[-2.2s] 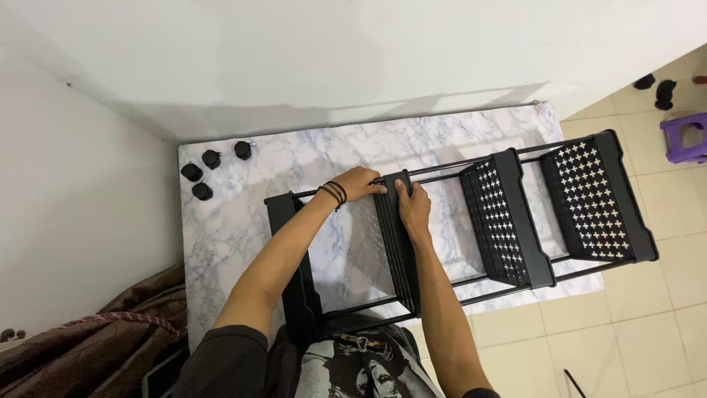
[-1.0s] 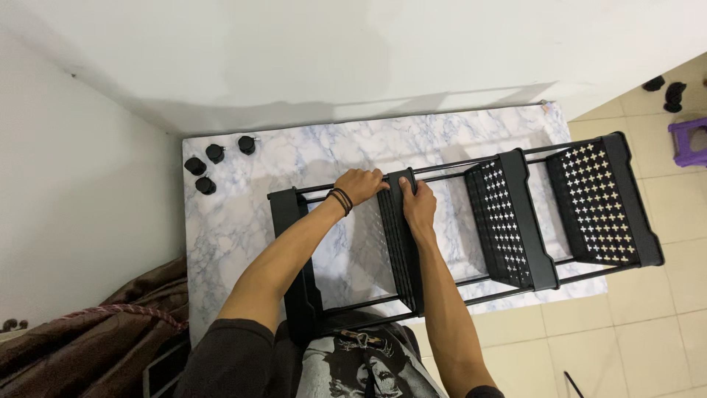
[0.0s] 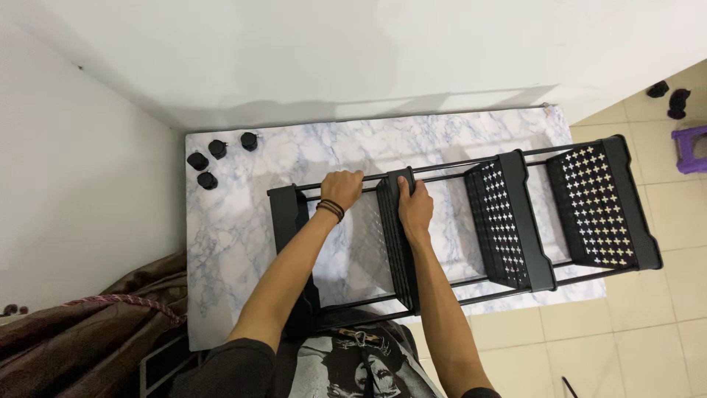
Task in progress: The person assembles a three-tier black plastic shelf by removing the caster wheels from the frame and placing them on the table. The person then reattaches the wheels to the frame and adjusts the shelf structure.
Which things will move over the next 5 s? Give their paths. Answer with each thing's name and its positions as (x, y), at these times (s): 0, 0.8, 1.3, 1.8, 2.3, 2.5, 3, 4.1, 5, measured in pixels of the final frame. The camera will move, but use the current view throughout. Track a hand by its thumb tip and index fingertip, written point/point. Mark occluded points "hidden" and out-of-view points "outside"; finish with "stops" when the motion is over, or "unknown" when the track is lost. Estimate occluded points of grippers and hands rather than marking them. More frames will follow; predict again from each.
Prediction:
black tiered plastic shelf rack: (458, 232) (456, 235) (446, 233) (423, 221) (429, 226) (429, 226) (438, 237) (435, 217) (432, 156)
left hand: (357, 182)/(354, 183) (344, 270)/(341, 237) (303, 300)/(261, 279) (282, 278)/(239, 262) (288, 301)/(245, 286) (283, 299)/(253, 284) (273, 288)/(244, 275) (232, 176)/(224, 179) (243, 106)/(238, 112)
right hand: (403, 177)/(410, 190) (414, 273)/(428, 261) (397, 277)/(417, 286) (380, 260)/(400, 261) (417, 293)/(433, 292) (418, 292)/(437, 291) (431, 284)/(454, 281) (426, 161)/(449, 164) (420, 87)/(437, 96)

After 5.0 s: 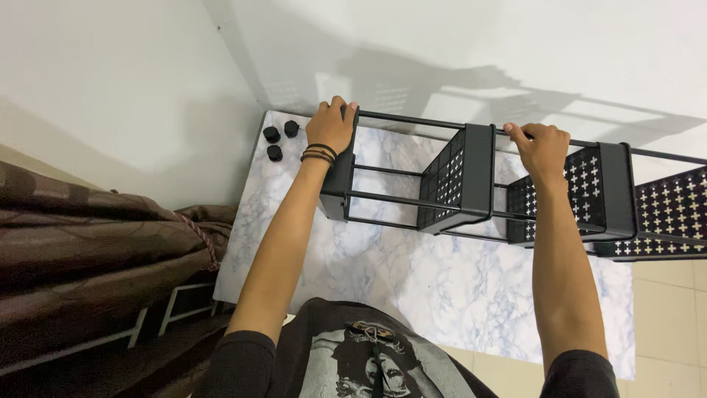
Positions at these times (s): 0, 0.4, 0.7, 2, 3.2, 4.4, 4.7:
left hand: (353, 104)/(344, 108) (354, 105)/(338, 99) (373, 146)/(332, 101) (356, 171)/(327, 119) (368, 143)/(330, 105) (360, 138)/(341, 116) (360, 138)/(341, 116)
right hand: (505, 126)/(516, 138) (439, 159)/(451, 146) (354, 192)/(364, 206) (350, 200)/(379, 214) (363, 121)/(376, 140) (360, 125)/(390, 140) (369, 112)/(383, 134)

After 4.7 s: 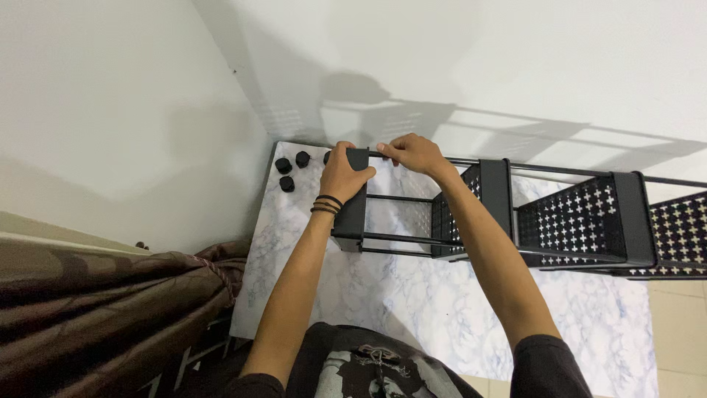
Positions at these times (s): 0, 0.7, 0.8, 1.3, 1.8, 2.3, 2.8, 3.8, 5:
black tiered plastic shelf rack: (516, 216) (523, 231) (526, 233) (531, 241) (530, 243) (527, 240) (523, 238) (519, 227) (521, 227)
left hand: (371, 171)/(351, 149) (377, 205)/(336, 167) (376, 218)/(336, 180) (374, 224)/(342, 190) (372, 226)/(342, 190) (374, 222)/(342, 189) (383, 192)/(340, 154) (375, 184)/(345, 151) (370, 181)/(341, 150)
right hand: (379, 145)/(393, 164) (370, 242)/(378, 247) (367, 244)/(379, 249) (362, 250)/(384, 260) (360, 255)/(384, 255) (368, 247)/(379, 253) (378, 158)/(388, 160) (370, 160)/(392, 172) (363, 159)/(402, 170)

